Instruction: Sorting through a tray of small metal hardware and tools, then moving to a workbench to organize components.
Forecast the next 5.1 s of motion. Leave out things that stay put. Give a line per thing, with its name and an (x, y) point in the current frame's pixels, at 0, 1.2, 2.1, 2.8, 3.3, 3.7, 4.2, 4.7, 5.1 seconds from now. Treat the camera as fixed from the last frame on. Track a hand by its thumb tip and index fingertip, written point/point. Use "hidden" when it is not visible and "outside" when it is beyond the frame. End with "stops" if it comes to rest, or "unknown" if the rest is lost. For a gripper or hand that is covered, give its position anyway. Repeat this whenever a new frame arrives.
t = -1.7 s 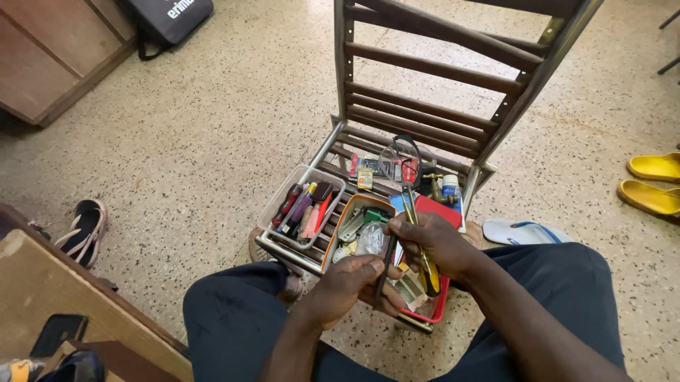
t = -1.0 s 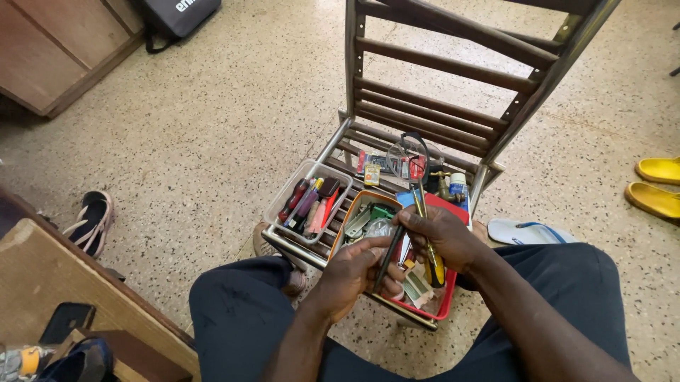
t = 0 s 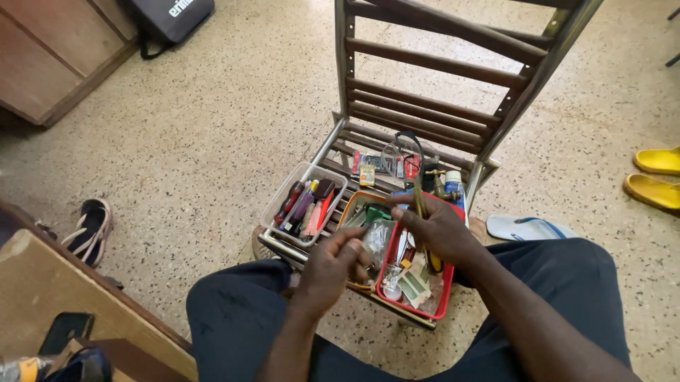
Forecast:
yellow and black screwdriver: (429, 246) hidden (456, 256) hidden hidden hidden (466, 256) (476, 248) (481, 218)
dark metal file: (419, 202) hidden (435, 219) hidden hidden hidden hidden hidden hidden
green and white paper packet: (414, 284) (414, 284) (414, 284) (422, 250) (426, 232) (445, 226) (439, 234) (433, 241) (429, 242)
left hand: (355, 243)/(369, 232) (355, 230)/(358, 223) (395, 249)/(400, 247) (353, 235)/(358, 234) (327, 228)/(331, 225) (329, 228)/(333, 227) (338, 229)/(342, 228) (361, 240)/(369, 240) (360, 239)/(366, 240)
right hand: (395, 212)/(386, 207) (391, 284)/(397, 271) (412, 238)/(407, 236) (428, 250)/(434, 236) (398, 265)/(399, 257) (403, 259)/(408, 252) (424, 233)/(422, 237) (439, 216)/(441, 224) (452, 182)/(444, 194)

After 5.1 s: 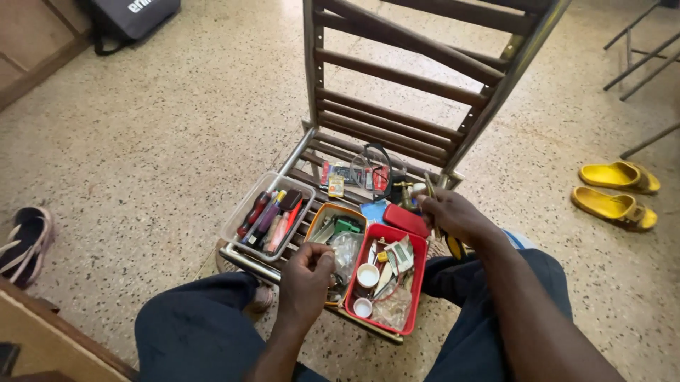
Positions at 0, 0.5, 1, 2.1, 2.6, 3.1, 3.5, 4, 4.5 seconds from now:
yellow and black screwdriver: (448, 233) (402, 204) (371, 185) (351, 193) stops
large white bottle cap: (368, 276) (368, 276) (368, 276) hidden hidden (346, 262) (403, 221) (439, 189) (434, 182)
left hand: (329, 256)/(335, 257) (316, 254)/(322, 255) (321, 249)/(327, 254) (358, 271)/(369, 260) (374, 273)/(373, 275) (343, 264)/(343, 271) (369, 291)/(374, 275) (370, 300)/(368, 310) (370, 286)/(383, 266)
right hand: (421, 198)/(413, 209) (360, 197)/(366, 205) (367, 187)/(360, 186) (379, 257)/(372, 254) (393, 264)/(388, 252) (372, 271)/(358, 261) (401, 235)/(406, 210) (432, 193)/(447, 182) (429, 181)/(427, 179)

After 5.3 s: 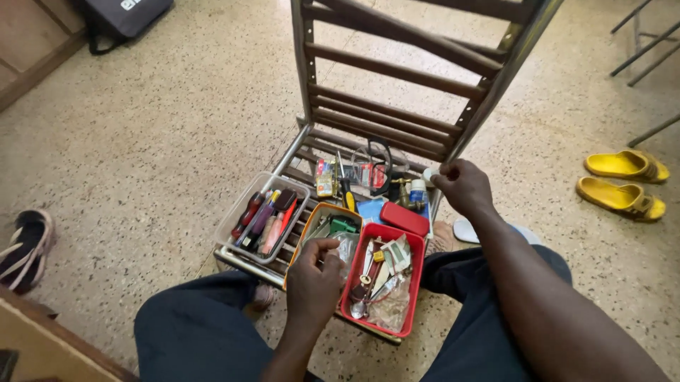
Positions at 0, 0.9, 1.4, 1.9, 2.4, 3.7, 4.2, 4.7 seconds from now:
crumpled brownish plastic bag: (390, 308) (399, 305) (393, 291) (393, 276) (323, 222) (318, 227) stops
left hand: (331, 254)/(339, 247) (399, 298)/(397, 301) (387, 280)/(395, 268) (384, 287)/(375, 247) (321, 231)/(303, 195) (387, 293)/(387, 301) (353, 280)/(358, 261) (355, 270)/(357, 267)
right hand: (434, 176)/(443, 174) (445, 206)/(448, 197) (401, 284)/(391, 259) (404, 261)/(388, 247) (409, 234)/(406, 223) (393, 279)/(393, 282) (417, 258)/(405, 248) (404, 260)/(398, 254)

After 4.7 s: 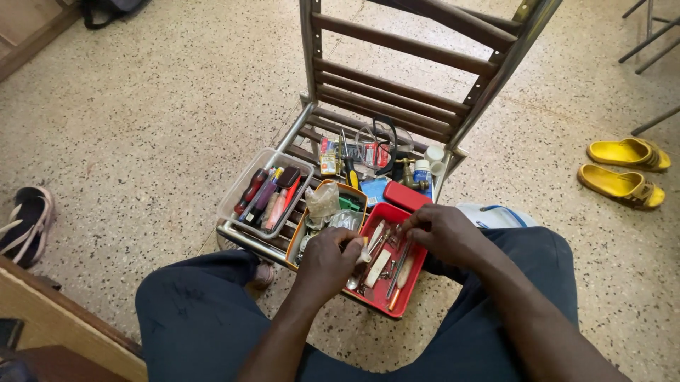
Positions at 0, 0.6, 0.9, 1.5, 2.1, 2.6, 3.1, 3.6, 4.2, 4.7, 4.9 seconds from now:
bunch of metal keys: hidden hidden hidden hidden hidden hidden (407, 228) (408, 237) (402, 240) (392, 238) (390, 234)
left hand: (359, 244)/(362, 241) (362, 264)/(360, 261) (358, 263)/(362, 262) (371, 263)/(371, 268) (349, 260)/(355, 259) (348, 262)/(351, 261) (391, 290)/(376, 265) (373, 266)/(378, 253) (370, 257)/(375, 246) stops
right hand: (408, 235)/(402, 230) (380, 243)/(381, 242) (397, 235)/(395, 234) (416, 259)/(411, 255) (370, 253)/(373, 251) (387, 237)/(383, 230) (413, 211)/(408, 212) (423, 225)/(412, 220) (412, 243)/(423, 242) (405, 246)/(414, 239) (400, 234)/(407, 232)

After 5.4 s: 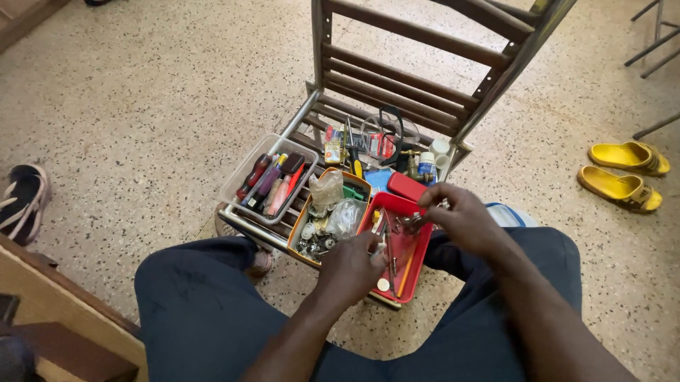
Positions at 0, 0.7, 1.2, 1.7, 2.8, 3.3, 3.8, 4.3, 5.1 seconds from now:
green and white paper packet: hidden hidden (375, 270) (382, 250) (423, 221) (411, 249) stops
bunch of metal keys: (410, 223) (381, 230) (318, 204) (281, 198) (309, 205) (364, 222) (378, 245) (392, 247) (388, 269)
flat cream-colored stick: hidden hidden hidden hidden hidden (440, 239) (443, 246) (433, 254) (434, 251)
left hand: (384, 260)/(383, 246) (401, 243)/(401, 220) (338, 201)/(339, 196) (294, 193)/(295, 187) (327, 209)/(327, 200) (371, 231)/(367, 223) (379, 260)/(376, 235) (395, 261)/(389, 245) (375, 252)/(378, 251)
right hand: (425, 217)/(419, 205) (389, 224)/(387, 214) (370, 260)/(384, 242) (376, 241)/(378, 228) (428, 200)/(437, 216) (423, 211)/(433, 224) (411, 208)/(424, 225) (404, 221)/(417, 235) (406, 217)/(419, 234)

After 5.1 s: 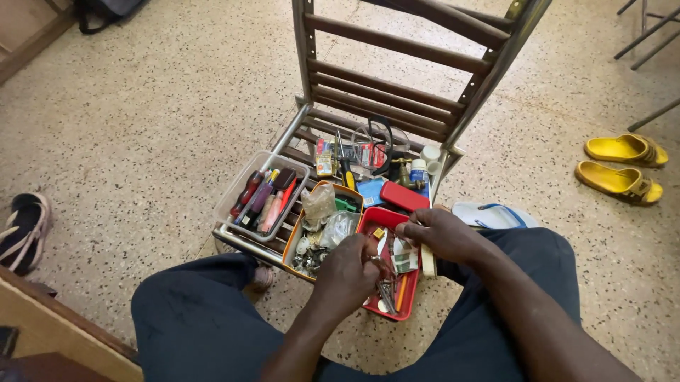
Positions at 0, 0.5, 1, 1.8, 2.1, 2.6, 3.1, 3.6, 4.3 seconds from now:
bunch of metal keys: (382, 280) (348, 239) (293, 244) (302, 257) stops
flat cream-colored stick: (428, 259) (400, 292) (362, 271) (377, 238) (395, 221) (371, 238) (391, 236) (332, 238) (332, 226)
thin metal nail: hidden hidden hidden (364, 222) (379, 204) (353, 216) hidden hidden hidden
slim steel rod: (381, 279) (381, 279) (381, 279) (381, 279) (381, 279) (381, 279) (381, 279) (381, 279) (431, 259)
left hand: (368, 264)/(370, 264) (346, 236)/(341, 221) (293, 235)/(298, 225) (307, 238)/(309, 241) (329, 235)/(329, 226) (304, 215)/(307, 199) (321, 217)/(332, 198) (333, 244)/(333, 218) (363, 255)/(373, 248)
right hand: (398, 227)/(412, 243) (356, 261)/(356, 273) (339, 236)/(338, 247) (363, 212)/(338, 199) (382, 195)/(359, 181) (353, 205)/(343, 194) (368, 186)/(361, 200) (382, 187)/(373, 177) (418, 227)/(404, 216)

